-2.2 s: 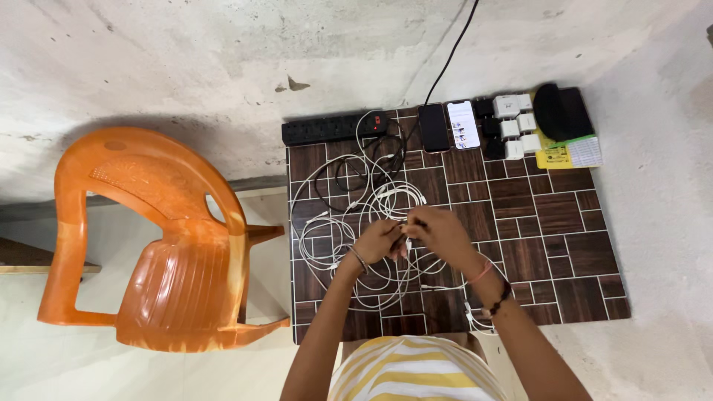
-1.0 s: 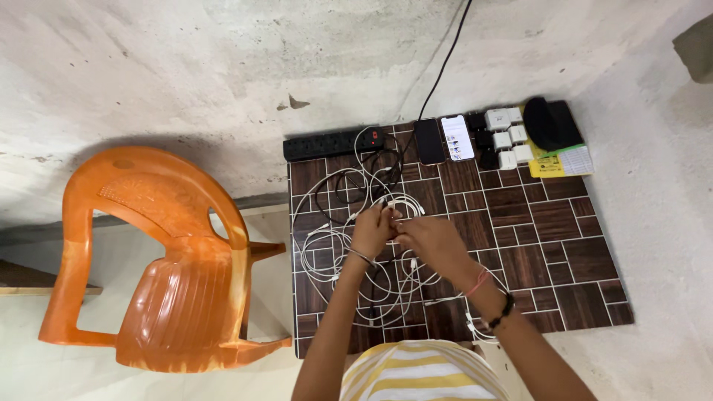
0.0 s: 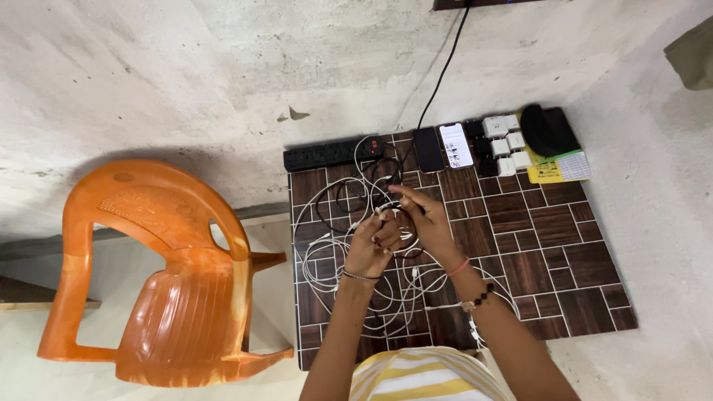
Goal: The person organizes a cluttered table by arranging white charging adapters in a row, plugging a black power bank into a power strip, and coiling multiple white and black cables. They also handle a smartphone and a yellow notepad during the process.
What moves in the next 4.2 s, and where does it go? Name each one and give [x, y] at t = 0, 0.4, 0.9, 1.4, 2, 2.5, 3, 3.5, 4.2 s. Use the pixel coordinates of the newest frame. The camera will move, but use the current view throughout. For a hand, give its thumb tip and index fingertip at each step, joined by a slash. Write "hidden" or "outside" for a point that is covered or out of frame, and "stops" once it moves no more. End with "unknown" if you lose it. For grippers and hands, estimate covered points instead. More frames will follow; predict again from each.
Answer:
black charging cable: [399, 228] [364, 199] [364, 204] [381, 216] [389, 210] [386, 212] [401, 217] [385, 203] [394, 213]
left hand: [377, 212]/[385, 221] [342, 193]/[353, 196] [336, 192]/[353, 198] [381, 209]/[396, 221] [364, 198]/[377, 205] [389, 209]/[387, 220] [384, 203]/[389, 217] [384, 196]/[388, 208] [369, 201]/[382, 213]
right hand: [400, 199]/[391, 188] [392, 233]/[386, 228] [406, 225]/[393, 208] [386, 234]/[391, 223] [398, 210]/[391, 212] [399, 225]/[403, 217] [407, 200]/[398, 196] [400, 242]/[396, 236] [404, 231]/[392, 225]

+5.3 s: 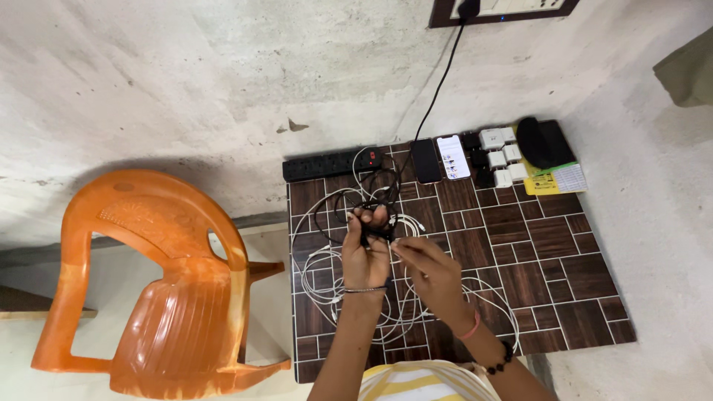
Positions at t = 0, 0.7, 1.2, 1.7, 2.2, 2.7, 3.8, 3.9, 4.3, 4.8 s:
black charging cable: [375, 224] [389, 230] [403, 248] [409, 243] [407, 245] [399, 237] [394, 233] [399, 236] [400, 233] [394, 243]
left hand: [349, 219]/[359, 215] [361, 224]/[367, 229] [378, 237]/[378, 250] [391, 231]/[400, 245] [397, 232]/[407, 241] [392, 224]/[388, 222] [390, 224]/[389, 223] [389, 226]/[395, 227] [385, 233]/[383, 219] [391, 249]/[390, 226]
right hand: [401, 257]/[396, 243] [416, 235]/[412, 220] [410, 247]/[399, 227] [423, 236]/[409, 220] [412, 247]/[413, 212] [402, 250]/[411, 221] [398, 256]/[417, 216] [396, 256]/[410, 215] [403, 253]/[409, 217] [417, 243]/[415, 229]

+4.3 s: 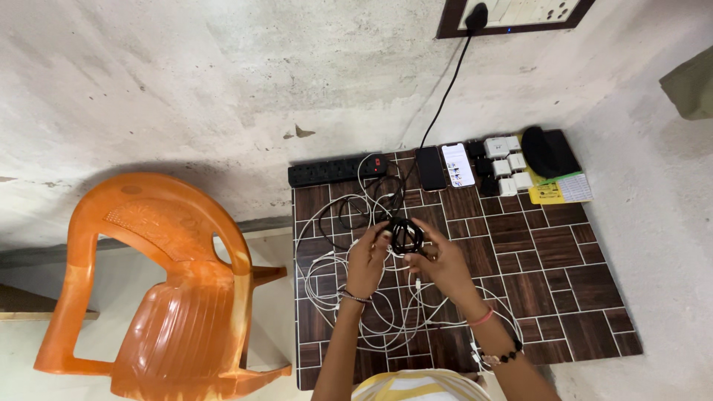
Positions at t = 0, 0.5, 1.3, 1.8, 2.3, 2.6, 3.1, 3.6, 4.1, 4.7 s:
black charging cable: [403, 236] [397, 246] [393, 257] [392, 252] [401, 252] [403, 252] [396, 253] [399, 254] [415, 248] [417, 248]
left hand: [389, 236]/[386, 222] [394, 252]/[394, 229] [390, 258]/[389, 240] [398, 260]/[387, 231] [398, 251]/[394, 237] [402, 251]/[397, 237] [402, 259]/[385, 231] [403, 255]/[393, 231] [393, 259]/[398, 239] [412, 268]/[410, 255]
right hand: [406, 257]/[412, 220] [420, 246]/[418, 233] [409, 254]/[415, 248] [407, 256]/[410, 248] [409, 260]/[409, 248] [414, 253]/[429, 243] [419, 266]/[411, 253] [409, 263]/[416, 240] [424, 254]/[424, 241] [423, 252]/[424, 241]

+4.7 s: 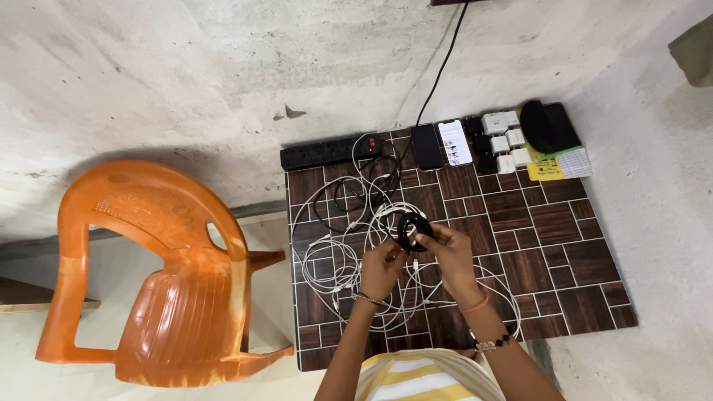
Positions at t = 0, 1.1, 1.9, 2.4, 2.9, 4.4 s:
black charging cable: [412, 233] [406, 237] [403, 239] [410, 235] [420, 232] [495, 219]
left hand: [407, 254]/[405, 241] [399, 242]/[399, 230] [402, 246]/[395, 230] [400, 249]/[393, 228] [404, 262]/[408, 246] [471, 221]/[473, 216]
right hand: [419, 237]/[419, 226] [414, 240]/[416, 228] [412, 240]/[415, 227] [420, 235]/[420, 224] [432, 229]/[433, 216] [510, 225]/[509, 222]

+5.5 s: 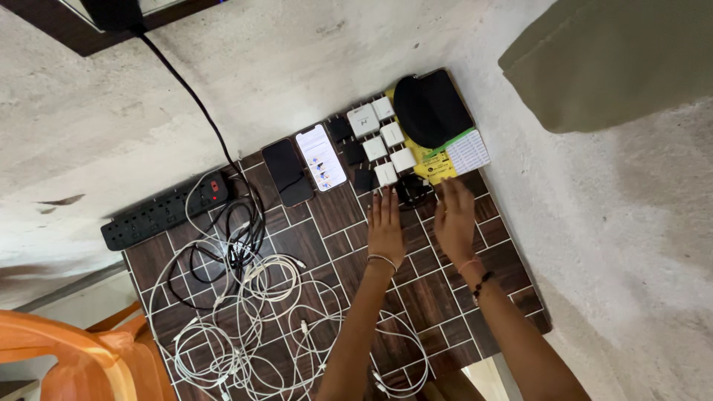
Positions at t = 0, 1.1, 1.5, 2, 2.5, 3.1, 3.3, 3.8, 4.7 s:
black charging cable: [413, 189] [412, 201] [389, 229] [358, 266] [294, 286] [286, 289] [284, 311] [256, 318] [226, 395]
left hand: [404, 230]/[391, 191] [403, 232]/[386, 204] [385, 232]/[383, 226] [356, 266]/[356, 258] [261, 278]/[271, 274] [184, 313]/[197, 314] [180, 348]/[177, 342] [201, 337]/[220, 325] [203, 348]/[209, 337]
right hand: [440, 203]/[443, 179] [419, 208]/[422, 198] [397, 233]/[395, 223] [360, 274]/[366, 236] [346, 293]/[335, 287] [403, 257]/[401, 250] [410, 260]/[400, 253] [310, 283]/[309, 274] [224, 357]/[223, 338]

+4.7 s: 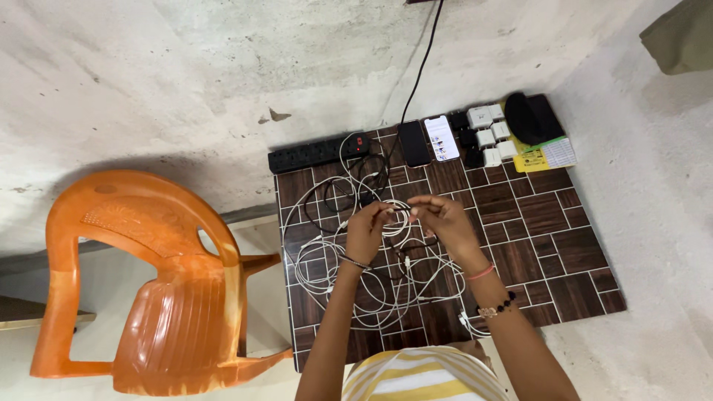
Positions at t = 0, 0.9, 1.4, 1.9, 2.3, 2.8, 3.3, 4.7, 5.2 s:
black charging cable: [402, 245] [398, 237] [380, 232] [372, 242] [389, 234] [390, 232] [390, 224] [385, 222] [394, 225]
left hand: [386, 212]/[392, 205] [389, 216]/[399, 224] [349, 194]/[364, 177] [362, 195]/[372, 187] [375, 208]/[395, 233] [387, 229]/[387, 221] [386, 224]/[389, 215] [377, 212]/[381, 213] [385, 217]/[392, 217]
right hand: [414, 211]/[409, 203] [416, 203]/[408, 192] [403, 219]/[393, 202] [375, 249]/[372, 237] [387, 222]/[387, 213] [398, 214]/[396, 215] [413, 201]/[410, 199] [398, 214]/[394, 202] [400, 210]/[399, 205]

